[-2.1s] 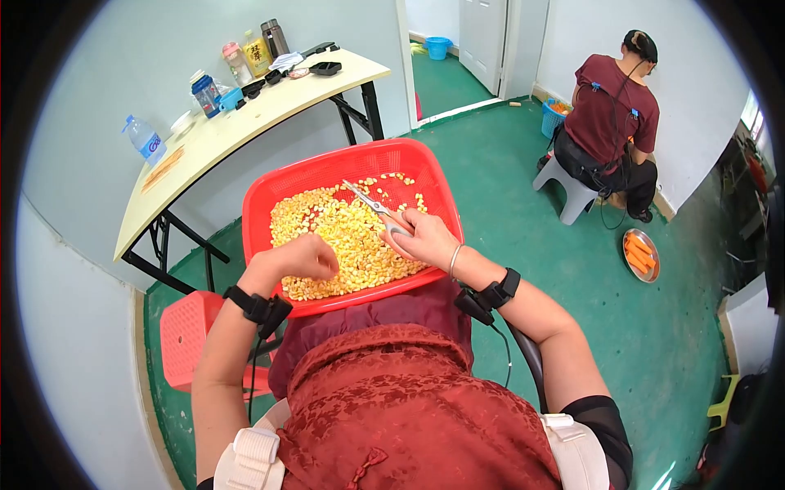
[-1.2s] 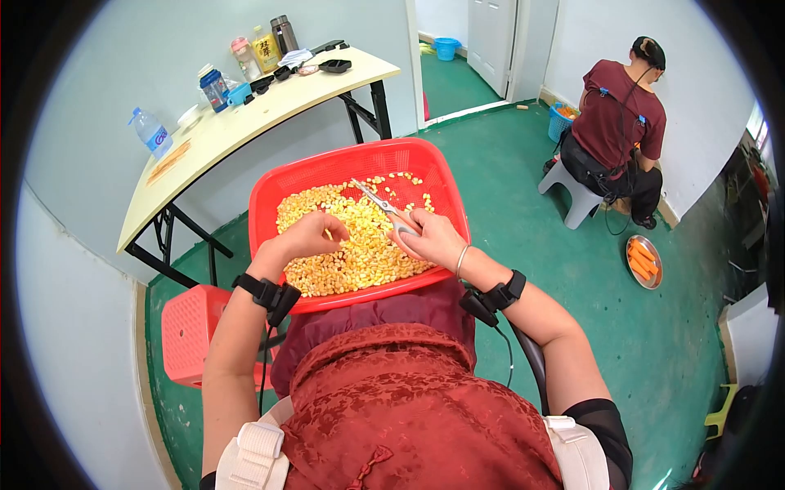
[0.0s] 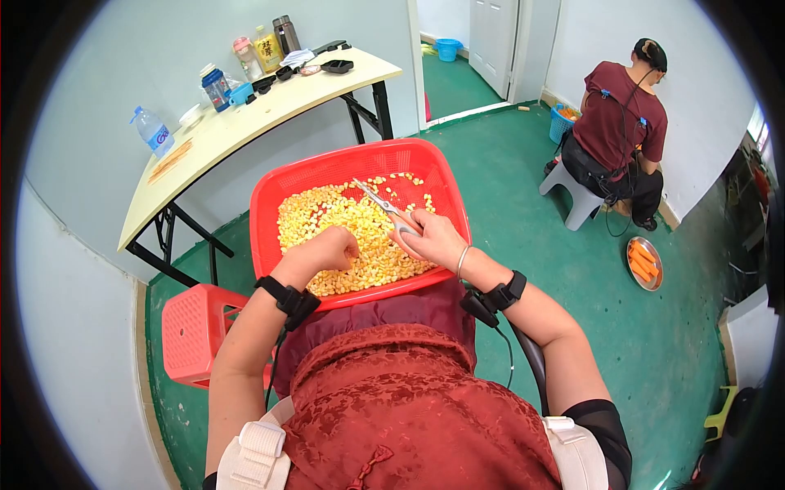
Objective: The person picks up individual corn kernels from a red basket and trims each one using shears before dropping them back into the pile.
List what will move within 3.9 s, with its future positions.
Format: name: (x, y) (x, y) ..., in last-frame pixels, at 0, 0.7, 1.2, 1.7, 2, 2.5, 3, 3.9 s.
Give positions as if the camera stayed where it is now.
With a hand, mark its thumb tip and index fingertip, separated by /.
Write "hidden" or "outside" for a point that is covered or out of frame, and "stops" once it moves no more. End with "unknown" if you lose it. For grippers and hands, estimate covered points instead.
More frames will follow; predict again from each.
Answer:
metal shears with grey handles: (389, 208) (389, 210) (389, 210) (390, 208) (390, 209) (372, 234) (370, 241) (372, 243)
left hand: (347, 264)/(351, 256) (347, 262)/(353, 258) (347, 262)/(351, 262) (356, 252)/(357, 248) (343, 213)/(347, 206) (326, 225)/(324, 208) (327, 229)/(323, 210) (333, 233)/(327, 214)
right hand: (401, 233)/(416, 233) (403, 235)/(414, 233) (399, 235)/(417, 235) (400, 233)/(416, 232) (391, 239)/(414, 233) (381, 262)/(399, 241) (384, 263)/(399, 247) (389, 261)/(402, 252)

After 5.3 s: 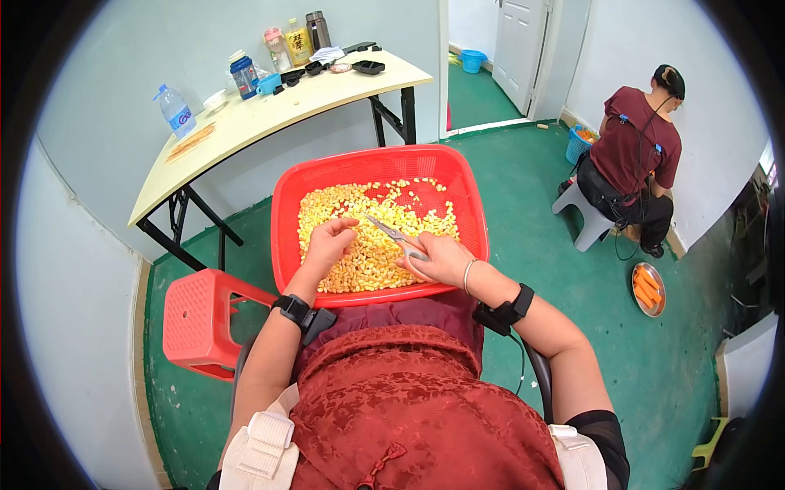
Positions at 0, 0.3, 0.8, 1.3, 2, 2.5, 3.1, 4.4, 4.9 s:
left hand: (355, 232)/(356, 227) (354, 224)/(357, 218) (350, 224)/(353, 215) (353, 225)/(353, 213) (351, 219)/(351, 212) (363, 244)/(365, 240) (361, 251)/(360, 244) (354, 223)/(351, 209) (355, 225)/(351, 210)
right hand: (407, 258)/(425, 255) (404, 263)/(421, 251) (401, 267)/(418, 248) (402, 266)/(420, 251) (408, 260)/(421, 254) (410, 258)/(421, 252) (411, 259)/(421, 251) (403, 266)/(409, 251) (406, 264)/(412, 255)

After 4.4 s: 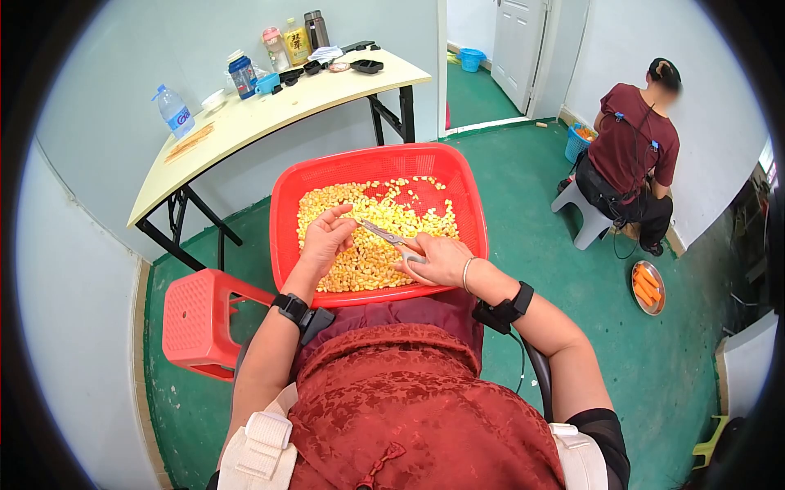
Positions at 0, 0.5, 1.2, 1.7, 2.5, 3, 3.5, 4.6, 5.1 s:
left hand: (354, 222)/(350, 208) (355, 224)/(350, 209) (358, 226)/(353, 209) (355, 226)/(351, 204) (371, 254)/(374, 239) (369, 249)/(369, 242) (374, 260)/(379, 250) (359, 225)/(359, 219) (359, 225)/(353, 208)
right hand: (403, 265)/(409, 250) (405, 263)/(412, 253) (406, 261)/(413, 253) (406, 263)/(413, 254) (408, 254)/(425, 250) (409, 253)/(425, 252) (409, 255)/(426, 251) (402, 263)/(414, 248) (403, 266)/(415, 249)

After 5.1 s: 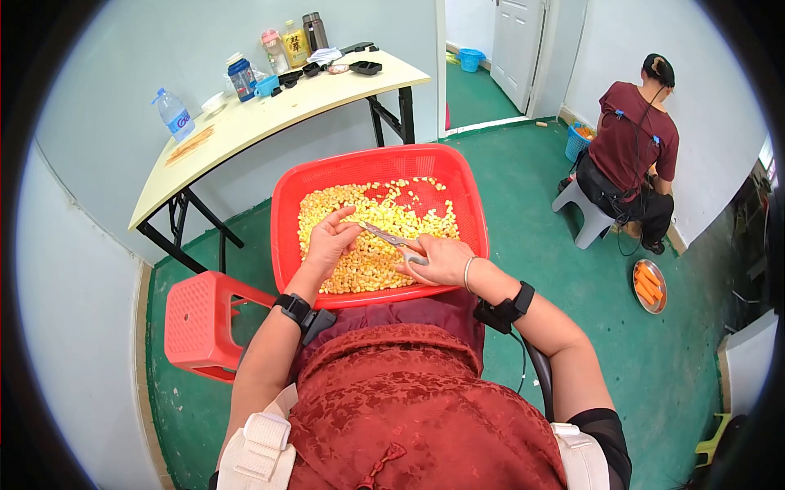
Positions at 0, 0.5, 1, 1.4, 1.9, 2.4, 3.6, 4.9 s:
left hand: (359, 227)/(354, 210) (361, 230)/(355, 211) (355, 225)/(354, 216) (368, 257)/(366, 237) (364, 239)/(365, 229) (357, 228)/(358, 220) (362, 232)/(360, 216) (368, 256)/(372, 246)

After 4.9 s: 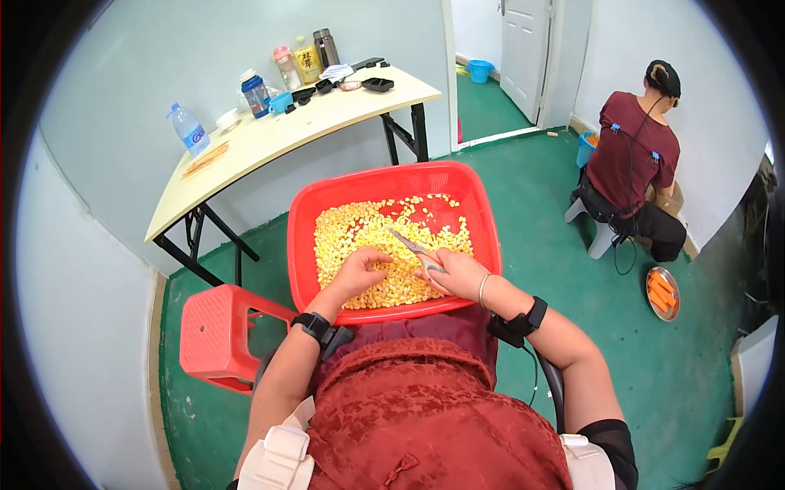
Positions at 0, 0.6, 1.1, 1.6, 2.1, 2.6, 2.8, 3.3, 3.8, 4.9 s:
left hand: (384, 272)/(387, 262) (392, 271)/(393, 265) (374, 244)/(374, 242) (371, 241)/(371, 238) (372, 242)/(375, 238) (371, 243)/(374, 239) (371, 243)/(373, 238) (374, 244)/(368, 235) (374, 243)/(370, 234) (385, 276)/(381, 270)
right hand: (427, 271)/(439, 267) (429, 271)/(440, 269) (421, 278)/(436, 267) (420, 283)/(426, 263) (423, 279)/(432, 266) (422, 280)/(431, 266) (419, 282)/(423, 263) (421, 280)/(428, 266) (426, 276)/(427, 266) (423, 272)/(440, 267)

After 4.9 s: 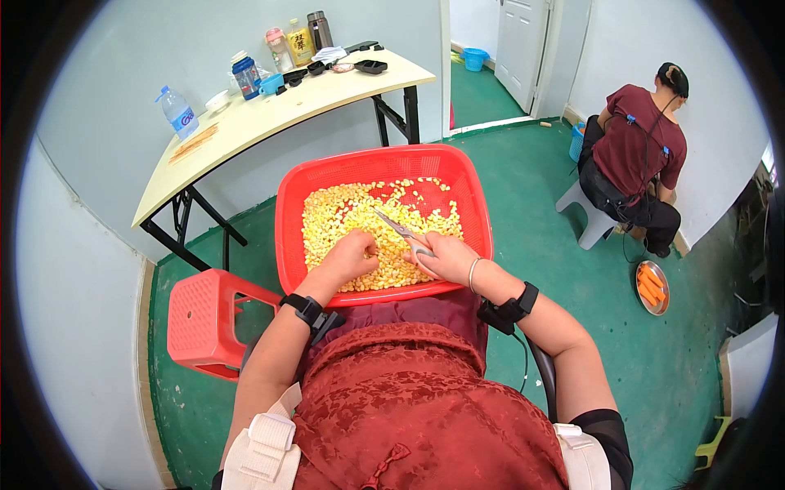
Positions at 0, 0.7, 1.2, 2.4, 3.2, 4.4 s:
left hand: (373, 260)/(369, 253) (374, 257)/(372, 248) (367, 226)/(367, 225) (364, 225)/(368, 224) (368, 234)/(365, 231) (361, 230)/(360, 228)

